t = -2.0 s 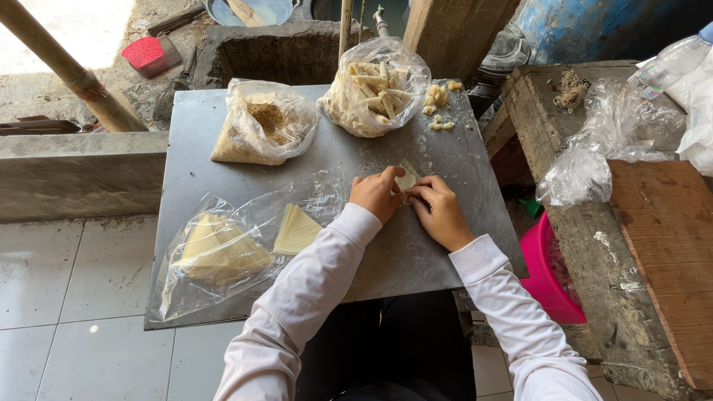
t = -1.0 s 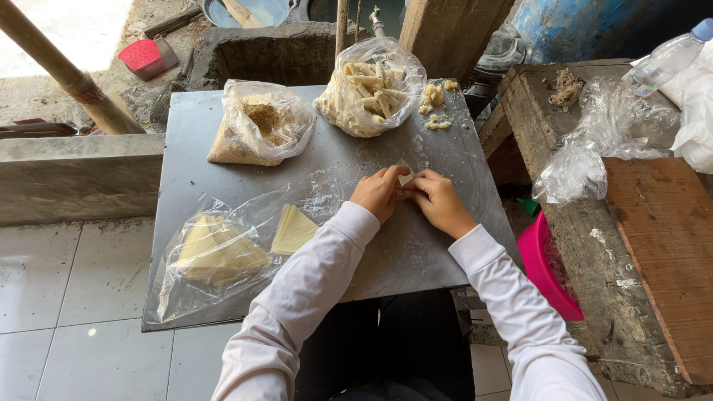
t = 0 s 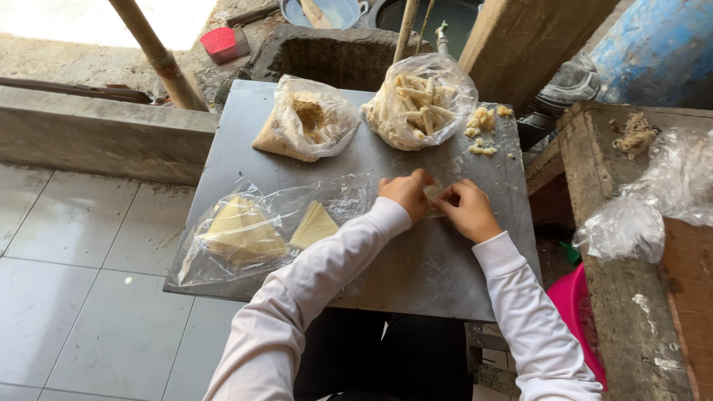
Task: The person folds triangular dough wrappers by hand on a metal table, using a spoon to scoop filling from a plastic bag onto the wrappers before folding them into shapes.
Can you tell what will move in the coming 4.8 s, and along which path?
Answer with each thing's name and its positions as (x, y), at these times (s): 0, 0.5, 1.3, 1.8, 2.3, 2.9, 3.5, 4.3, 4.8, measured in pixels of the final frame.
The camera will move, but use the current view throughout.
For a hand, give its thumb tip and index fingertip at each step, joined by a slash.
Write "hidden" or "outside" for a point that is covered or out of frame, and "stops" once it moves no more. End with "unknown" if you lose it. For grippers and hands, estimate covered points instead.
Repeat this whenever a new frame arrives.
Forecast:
triangular dough wrapper: (433, 194) (433, 191) (432, 191) (432, 193) (441, 194) (450, 200) (440, 202) (474, 126) hidden
left hand: (426, 200)/(428, 181) (425, 198)/(428, 181) (426, 195)/(425, 174) (425, 200)/(427, 182) (432, 198)/(430, 184) (434, 203)/(436, 181) (429, 203)/(429, 182) (422, 215)/(415, 192) (425, 212)/(423, 201)
right hand: (433, 201)/(443, 198) (436, 196)/(443, 194) (436, 194)/(441, 190) (436, 198)/(440, 193) (451, 202)/(454, 200) (464, 204)/(465, 203) (453, 197)/(452, 199) (478, 134)/(486, 139) (322, 160)/(327, 143)

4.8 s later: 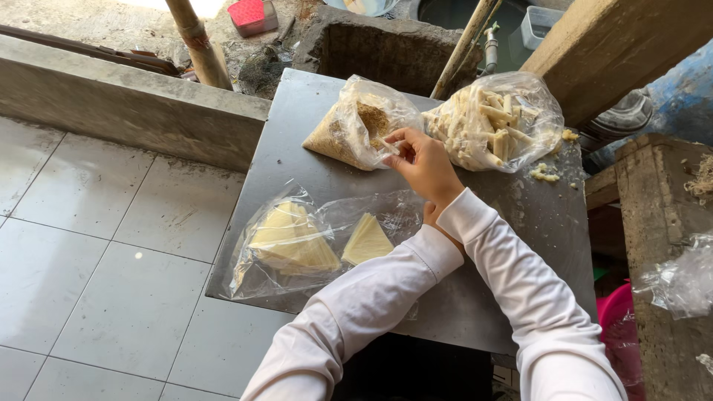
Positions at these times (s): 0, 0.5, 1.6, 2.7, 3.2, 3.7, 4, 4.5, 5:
small metal spoon: (382, 145) (386, 124) hidden (438, 78) (583, 197) (511, 212) (510, 213) (527, 207) (423, 131)
left hand: (472, 224)/(471, 212) (472, 231)/(468, 221) (485, 207)/(480, 180) (508, 208)/(510, 184) (466, 208)/(476, 190) (464, 215)/(473, 194) (467, 215)/(471, 195) (460, 213)/(471, 195) (458, 211)/(461, 199)
right hand: (382, 160)/(388, 142) (408, 103)/(404, 102) (445, 88)/(440, 92) (480, 87)/(475, 94) (648, 190)/(637, 192) (549, 206)/(539, 207) (545, 209)/(538, 208) (571, 207)/(561, 206) (475, 141)/(465, 139)

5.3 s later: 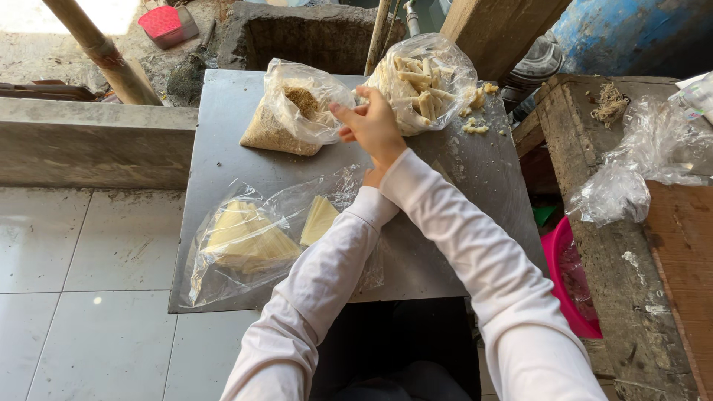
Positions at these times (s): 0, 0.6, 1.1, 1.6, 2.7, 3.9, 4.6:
left hand: (409, 187)/(407, 176) (420, 191)/(426, 173) (425, 190)/(433, 172) (425, 190)/(433, 173) (428, 190)/(433, 173) (427, 192)/(437, 179) (428, 184)/(432, 168)
right hand: (335, 101)/(351, 92) (460, 195)/(465, 188) (451, 183)/(453, 177) (455, 186)/(459, 186) (442, 189)/(446, 179) (445, 193)/(438, 183) (437, 190)/(436, 183)

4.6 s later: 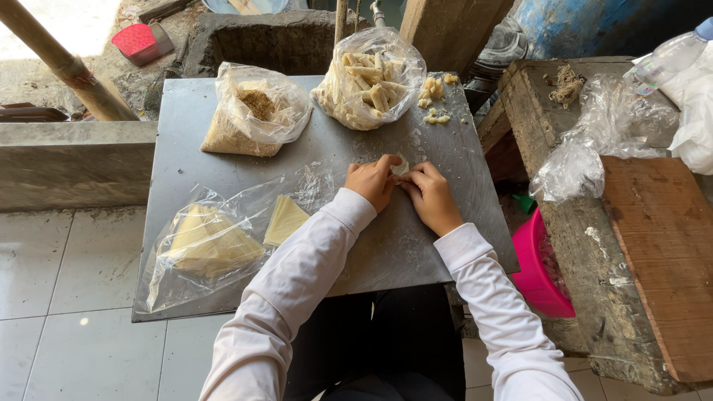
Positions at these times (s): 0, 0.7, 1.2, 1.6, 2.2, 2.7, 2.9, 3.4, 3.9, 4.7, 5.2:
triangular dough wrapper: (400, 172) (396, 173) (398, 178) (395, 170) (395, 169) (396, 168) (397, 165) (389, 159) (386, 152) hidden hidden
left hand: (395, 178)/(397, 162) (389, 179)/(394, 163) (394, 185)/(399, 168) (392, 171)/(388, 152) (393, 169)/(387, 153) (390, 167)/(387, 149) (389, 163)/(389, 144) (381, 157)/(377, 137) (376, 156)/(375, 137) (369, 115)/(333, 102) (328, 47)/(320, 32)
right hand: (404, 184)/(403, 176) (402, 180)/(407, 168) (402, 188)/(409, 180) (400, 172)/(408, 171) (400, 169)/(408, 166) (400, 170)/(405, 164) (401, 164)/(406, 158) (396, 154)/(405, 144) (398, 157)/(403, 147) (409, 71)/(433, 60) (413, 46)/(410, 52)

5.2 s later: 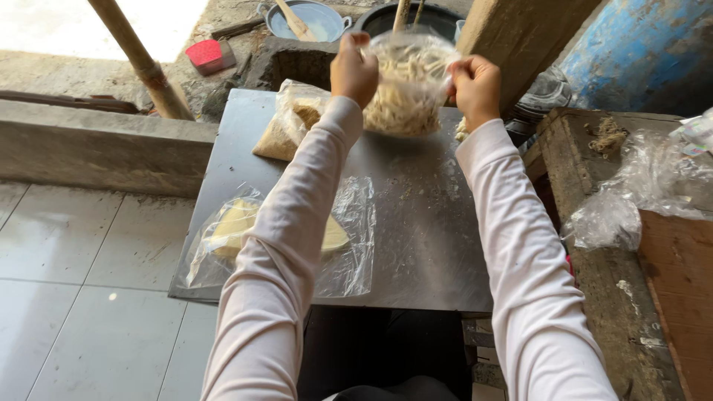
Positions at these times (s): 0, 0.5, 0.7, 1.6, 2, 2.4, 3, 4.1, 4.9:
plastic bag of rolled pastries: (405, 87) (397, 99) stops
small stack of triangular wrappers: (333, 235) (314, 240) (310, 236) (332, 256) (361, 320) (453, 302) (410, 183) (386, 169) (402, 179)
left hand: (370, 57)/(364, 41) (317, 215)/(293, 194) (313, 193)/(299, 191) (318, 202)/(313, 196) (315, 222)/(310, 215) (378, 185)/(376, 174) (380, 166)/(378, 152) (373, 168)/(367, 154) (393, 178)/(389, 162)
right hand: (453, 64)/(449, 69) (441, 122)/(450, 111) (452, 134)/(453, 126) (436, 127)/(440, 132) (434, 134)/(431, 140) (432, 158)/(410, 159) (411, 170)/(417, 162) (435, 187)/(423, 181) (415, 194)/(431, 180)

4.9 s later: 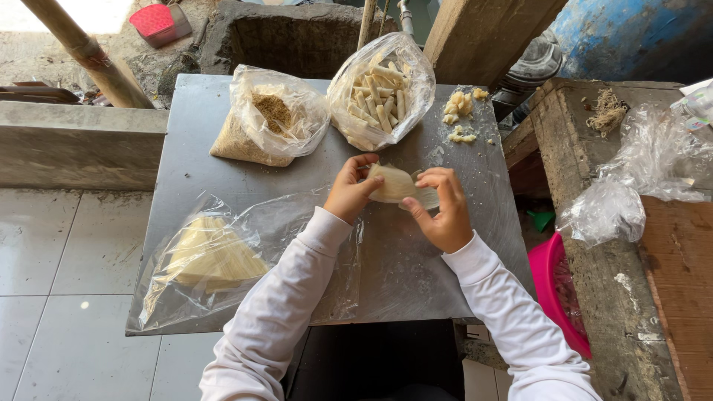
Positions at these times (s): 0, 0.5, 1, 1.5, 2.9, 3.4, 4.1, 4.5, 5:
small stack of triangular wrappers: (388, 184) (394, 187) (384, 177) (385, 177) (385, 178) (384, 178) (388, 181) (406, 187) (408, 184)
triangular dough wrapper: hidden hidden hidden (478, 175) (478, 173) (419, 186) (424, 197) stops
left hand: (380, 177)/(376, 158) (403, 193)/(399, 167) (384, 173)/(378, 156) (383, 173)/(379, 157) (384, 175)/(380, 158) (383, 174)/(379, 157) (389, 176)/(388, 160) (407, 197)/(406, 167) (411, 196)/(405, 167)
right hand: (404, 198)/(420, 183) (414, 187)/(408, 189) (442, 200)/(426, 194) (502, 171)/(496, 168) (495, 166)/(481, 155) (427, 204)/(412, 194) (415, 205)/(428, 179) (414, 203)/(419, 187) (425, 197)/(422, 191)

